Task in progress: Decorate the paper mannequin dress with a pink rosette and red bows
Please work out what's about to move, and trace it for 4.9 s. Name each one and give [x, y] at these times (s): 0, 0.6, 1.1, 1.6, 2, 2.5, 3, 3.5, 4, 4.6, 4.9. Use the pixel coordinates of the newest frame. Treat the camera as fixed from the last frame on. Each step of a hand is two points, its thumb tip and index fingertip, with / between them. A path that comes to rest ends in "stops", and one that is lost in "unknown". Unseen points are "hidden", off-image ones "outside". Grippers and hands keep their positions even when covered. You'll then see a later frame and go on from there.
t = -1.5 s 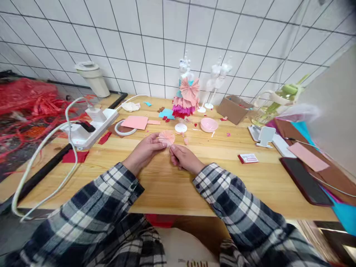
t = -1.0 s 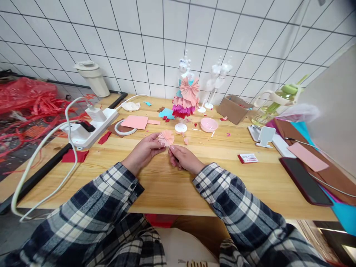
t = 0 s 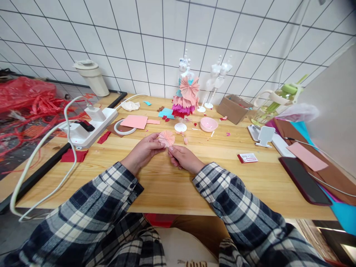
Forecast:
small black snips: [173, 154] [180, 144] [180, 143] [182, 149] [180, 145] [182, 141] [172, 151] stops
right hand: [168, 147]/[171, 157] [171, 146]/[173, 146] [172, 146]/[175, 146] [178, 138]/[176, 145] [169, 146]/[173, 148] [175, 140]/[179, 145] [169, 145]/[166, 152] [171, 144]/[170, 153] [169, 145]/[171, 154] stops

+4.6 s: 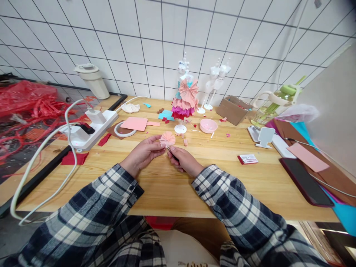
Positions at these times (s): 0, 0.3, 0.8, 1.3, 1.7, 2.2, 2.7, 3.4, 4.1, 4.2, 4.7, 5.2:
small black snips: [173, 155] [173, 156] [173, 156] [172, 155] [175, 155] [175, 156] [173, 154] [185, 141] [183, 145] [183, 145] [183, 146] [172, 153]
left hand: [165, 146]/[164, 137] [165, 148]/[165, 138] [164, 148]/[165, 137] [163, 144]/[163, 135] [165, 144]/[164, 135] [167, 145]/[165, 136] [166, 145]/[165, 136] [161, 143]/[165, 135] [170, 150]/[169, 141] [170, 150]/[170, 141] [167, 146]/[167, 138] [167, 147]/[166, 140]
right hand: [169, 146]/[170, 157] [168, 147]/[172, 157] [168, 148]/[172, 158] [167, 148]/[172, 158] [171, 145]/[171, 155] [171, 145]/[171, 155] [169, 147]/[171, 155] [176, 140]/[179, 144] [169, 150]/[174, 146] [170, 150]/[174, 145] [183, 136]/[177, 147] [170, 145]/[169, 163]

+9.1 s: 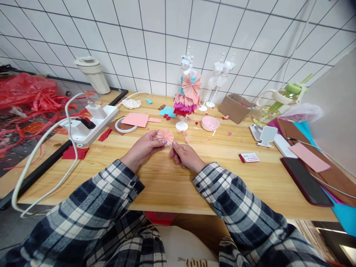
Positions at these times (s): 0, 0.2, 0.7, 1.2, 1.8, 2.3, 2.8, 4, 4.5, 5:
small black snips: [174, 150] [173, 149] [173, 149] [173, 149] [174, 150] [173, 150] [179, 147] [183, 140] [185, 145] [174, 152]
right hand: [172, 141]/[171, 157] [171, 142]/[171, 158] [171, 142]/[173, 158] [171, 141]/[173, 158] [172, 141]/[172, 158] [170, 142]/[172, 159] [176, 139]/[175, 152] [174, 142]/[176, 147] [185, 133]/[177, 145] [172, 143]/[169, 154]

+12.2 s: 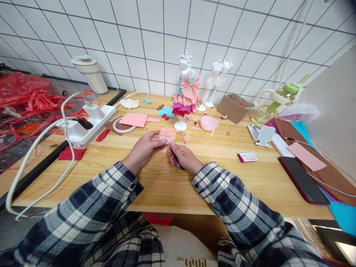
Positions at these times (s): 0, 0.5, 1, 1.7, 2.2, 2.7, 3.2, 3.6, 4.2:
small black snips: [174, 154] [174, 153] [173, 152] [172, 152] [172, 152] [172, 152] [178, 149] [181, 144] [174, 151]
right hand: [171, 142]/[170, 156] [171, 140]/[170, 153] [170, 143]/[172, 154] [170, 143]/[168, 157] [169, 143]/[168, 156] [169, 143]/[170, 157] [174, 138]/[174, 151] [170, 145]/[172, 147] [172, 142]/[168, 150]

